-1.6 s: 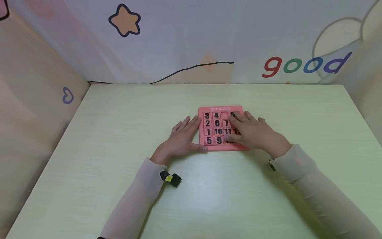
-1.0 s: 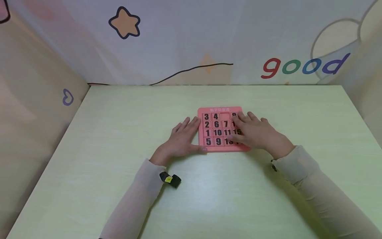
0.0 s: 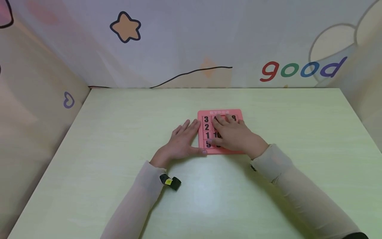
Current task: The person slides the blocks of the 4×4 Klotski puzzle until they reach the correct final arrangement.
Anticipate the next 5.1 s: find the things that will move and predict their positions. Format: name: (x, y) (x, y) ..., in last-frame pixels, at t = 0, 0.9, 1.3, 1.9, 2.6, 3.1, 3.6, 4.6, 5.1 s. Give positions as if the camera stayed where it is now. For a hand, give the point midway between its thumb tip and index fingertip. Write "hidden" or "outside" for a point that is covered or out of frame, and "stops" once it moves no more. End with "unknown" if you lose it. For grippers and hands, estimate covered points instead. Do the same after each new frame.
pink number 4 tile: (215, 119) hidden hidden hidden hidden hidden hidden (224, 119) (224, 119)
pink number 3 tile: (206, 119) (206, 119) (206, 119) (207, 119) (215, 119) stops

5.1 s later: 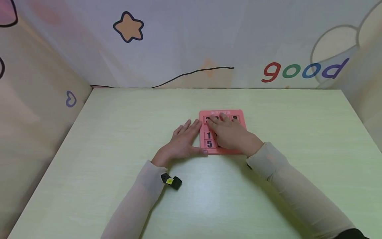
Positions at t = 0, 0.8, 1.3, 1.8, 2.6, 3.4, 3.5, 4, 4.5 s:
pink number 1 tile: (209, 135) (209, 135) (209, 135) (209, 135) (209, 131) (208, 127) stops

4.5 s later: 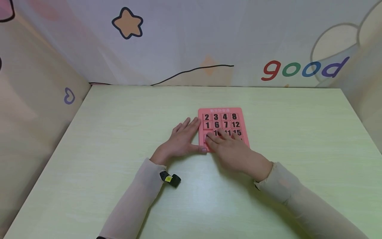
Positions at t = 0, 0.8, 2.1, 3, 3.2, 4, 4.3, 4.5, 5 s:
right hand: (212, 145) (214, 139) (218, 147) (220, 147) (227, 147) (225, 150) (221, 149) (219, 149) (227, 147)

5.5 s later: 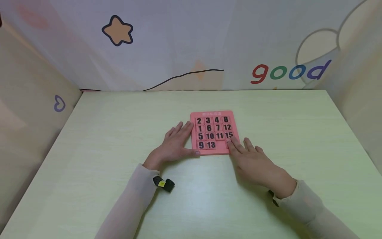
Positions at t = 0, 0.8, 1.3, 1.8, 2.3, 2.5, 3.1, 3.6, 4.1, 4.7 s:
pink number 14 tile: (230, 144) (221, 144) stops
pink number 15 tile: (229, 135) (229, 135) (229, 135) (229, 137) (230, 142) stops
pink number 12 tile: (227, 127) (227, 127) (227, 127) (227, 127) (227, 127) (227, 127) (227, 127) (227, 127) (228, 133) (229, 135)
right hand: (231, 151) (220, 151) (228, 144) (229, 145) (230, 149) (230, 152) (231, 143) (225, 135) (228, 140) (228, 142)

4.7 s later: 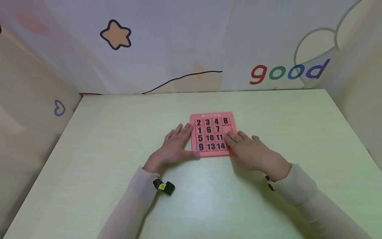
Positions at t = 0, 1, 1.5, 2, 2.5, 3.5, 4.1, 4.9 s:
pink number 4 tile: (216, 121) (216, 121) (216, 121) (216, 121) (216, 121) (218, 122) (225, 121) hidden
pink number 8 tile: (226, 121) (226, 125) (227, 129) (227, 129) hidden hidden (228, 128) hidden
right hand: (228, 143) (226, 132) (226, 137) (224, 139) (218, 137) (222, 129) (228, 129) (210, 130)

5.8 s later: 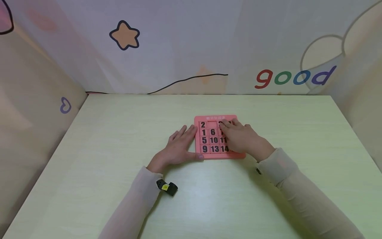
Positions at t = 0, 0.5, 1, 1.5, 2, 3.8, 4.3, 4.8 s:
pink number 2 tile: (203, 125) (203, 125) (203, 124) (205, 124) (212, 124) stops
right hand: (222, 130) (218, 130) (205, 134) (207, 133) (215, 132) (205, 132) (208, 139) (210, 146)

